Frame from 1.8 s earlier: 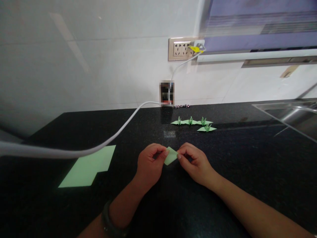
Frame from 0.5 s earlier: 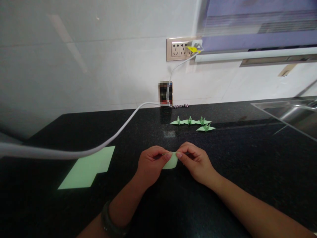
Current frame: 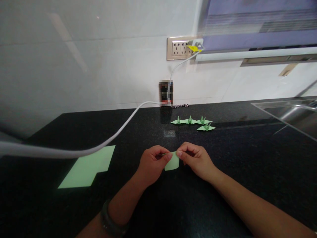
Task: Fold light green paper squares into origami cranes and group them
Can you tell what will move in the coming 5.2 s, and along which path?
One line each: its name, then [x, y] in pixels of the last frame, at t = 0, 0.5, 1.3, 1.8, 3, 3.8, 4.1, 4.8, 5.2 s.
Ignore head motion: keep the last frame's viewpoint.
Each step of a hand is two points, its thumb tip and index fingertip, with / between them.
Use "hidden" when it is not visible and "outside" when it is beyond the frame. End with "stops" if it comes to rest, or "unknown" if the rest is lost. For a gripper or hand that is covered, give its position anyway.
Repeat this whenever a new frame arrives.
partly folded light green paper: [172, 161] [172, 160] [167, 155] [172, 158] [173, 157] [178, 161] [177, 162] [175, 160] [171, 164]
left hand: [173, 155]/[172, 158] [172, 154]/[171, 158] [167, 149]/[166, 151] [169, 151]/[169, 154] [170, 152]/[170, 155] [172, 152]/[176, 155] [173, 155]/[176, 150] [174, 156]/[175, 158] [172, 155]/[174, 157]
right hand: [178, 153]/[178, 156] [177, 154]/[183, 161] [175, 156]/[175, 160] [178, 151]/[178, 158] [177, 152]/[178, 158] [179, 150]/[180, 159] [178, 150]/[178, 159] [178, 151]/[176, 153] [181, 156]/[172, 151]

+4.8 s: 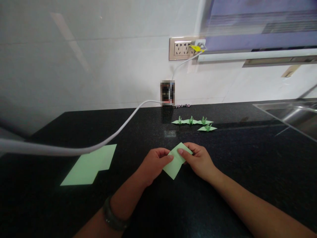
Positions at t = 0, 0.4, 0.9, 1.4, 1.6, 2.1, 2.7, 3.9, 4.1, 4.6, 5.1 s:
partly folded light green paper: [176, 159] [172, 164] [170, 164] [169, 163] [169, 165] [170, 160] [170, 158] [171, 157] [173, 158] [174, 162] [174, 160]
left hand: [175, 156]/[176, 158] [173, 155]/[175, 157] [170, 155]/[174, 156] [170, 153]/[173, 156] [172, 154]/[173, 158] [170, 151]/[170, 154] [169, 149]/[171, 152] [170, 150]/[171, 153] [172, 151]/[173, 154] [176, 158]/[175, 159] [177, 159]/[177, 155]
right hand: [179, 151]/[177, 152] [182, 156]/[173, 150] [183, 160]/[171, 157] [186, 163]/[171, 158] [186, 163]/[171, 160] [176, 154]/[177, 157] [177, 153]/[179, 159] [179, 150]/[181, 156] stops

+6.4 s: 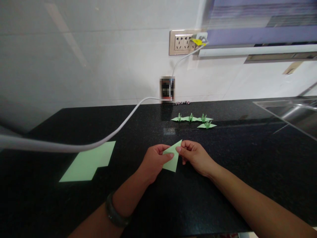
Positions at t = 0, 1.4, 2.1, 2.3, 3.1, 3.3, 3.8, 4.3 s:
partly folded light green paper: [173, 156] [172, 158] [172, 157] [173, 157] [174, 153] [175, 155] [173, 158] [174, 149]
left hand: [176, 154]/[175, 150] [175, 151]/[174, 151] [174, 151]/[171, 155] [174, 150]/[172, 156] [172, 152]/[173, 156] [173, 155]/[175, 160] [172, 152]/[171, 155] [171, 148]/[169, 145]
right hand: [177, 148]/[180, 153] [176, 151]/[180, 155] [176, 151]/[180, 155] [176, 151]/[180, 154] [177, 155]/[175, 145] [177, 155]/[175, 156] [186, 146]/[185, 148] [181, 148]/[179, 148]

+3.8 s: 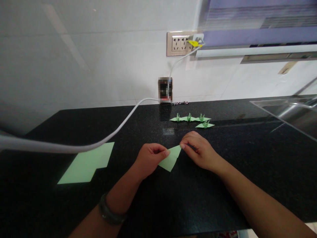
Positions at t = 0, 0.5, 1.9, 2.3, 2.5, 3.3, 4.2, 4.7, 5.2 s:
partly folded light green paper: [171, 157] [172, 149] [168, 156] stops
left hand: [170, 152]/[169, 155] [169, 148]/[167, 145] [167, 149]/[171, 148] [167, 150]/[169, 149] [167, 150]/[169, 149] [166, 148]/[170, 149] [166, 144]/[170, 149] [169, 148]/[168, 150] [169, 149]/[170, 150]
right hand: [184, 146]/[183, 148] [179, 148]/[177, 148] [180, 154]/[170, 151] [178, 159]/[169, 157] [178, 160]/[168, 158] [177, 162]/[167, 156] [176, 161]/[167, 155] [176, 162]/[166, 156] [175, 159]/[169, 153]

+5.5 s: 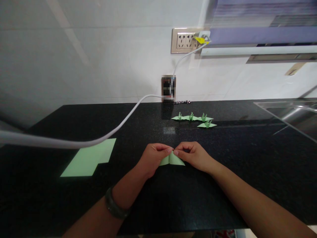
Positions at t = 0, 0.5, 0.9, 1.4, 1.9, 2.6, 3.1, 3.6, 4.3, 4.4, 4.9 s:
partly folded light green paper: [171, 159] [172, 161] [173, 162] [173, 161] [172, 156] [170, 154] [171, 156] [177, 156] [186, 144] [181, 149] [174, 150]
left hand: [174, 150]/[175, 151] [175, 151]/[176, 153] [176, 153]/[176, 153] [176, 152]/[174, 154] [172, 148]/[171, 150] [168, 144]/[167, 147] [175, 150]/[174, 150] [176, 151]/[176, 154] [168, 142]/[170, 144] [170, 143]/[173, 144] [174, 148]/[174, 150]
right hand: [176, 151]/[174, 155] [175, 155]/[175, 159] [176, 155]/[176, 160] [176, 154]/[175, 156] [178, 154]/[178, 156] [187, 154]/[187, 158] [173, 156]/[178, 161] [176, 149]/[176, 152] [189, 136]/[188, 139] [183, 141]/[183, 145] [176, 148]/[179, 155]

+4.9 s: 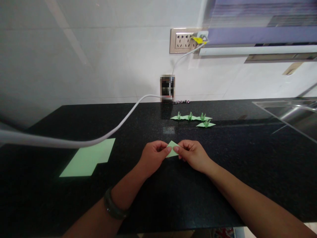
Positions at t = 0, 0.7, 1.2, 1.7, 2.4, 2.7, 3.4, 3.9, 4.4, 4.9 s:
partly folded light green paper: [172, 149] [171, 158] [163, 146] [170, 149] [171, 151] [171, 151] [177, 150] [181, 155] [181, 156] [175, 146]
left hand: [172, 148]/[172, 150] [172, 149]/[172, 152] [161, 137]/[161, 142] [167, 143]/[169, 148] [167, 143]/[169, 148] [167, 143]/[169, 149] [168, 144]/[169, 148] [173, 145]/[173, 154] [174, 149]/[175, 157] [168, 142]/[169, 147]
right hand: [175, 148]/[178, 155] [175, 152]/[174, 157] [178, 146]/[177, 150] [173, 157]/[173, 155] [173, 159]/[173, 156] [173, 158]/[173, 157] [174, 152]/[173, 150] [178, 152]/[177, 153] [178, 155]/[175, 154] [178, 145]/[179, 146]

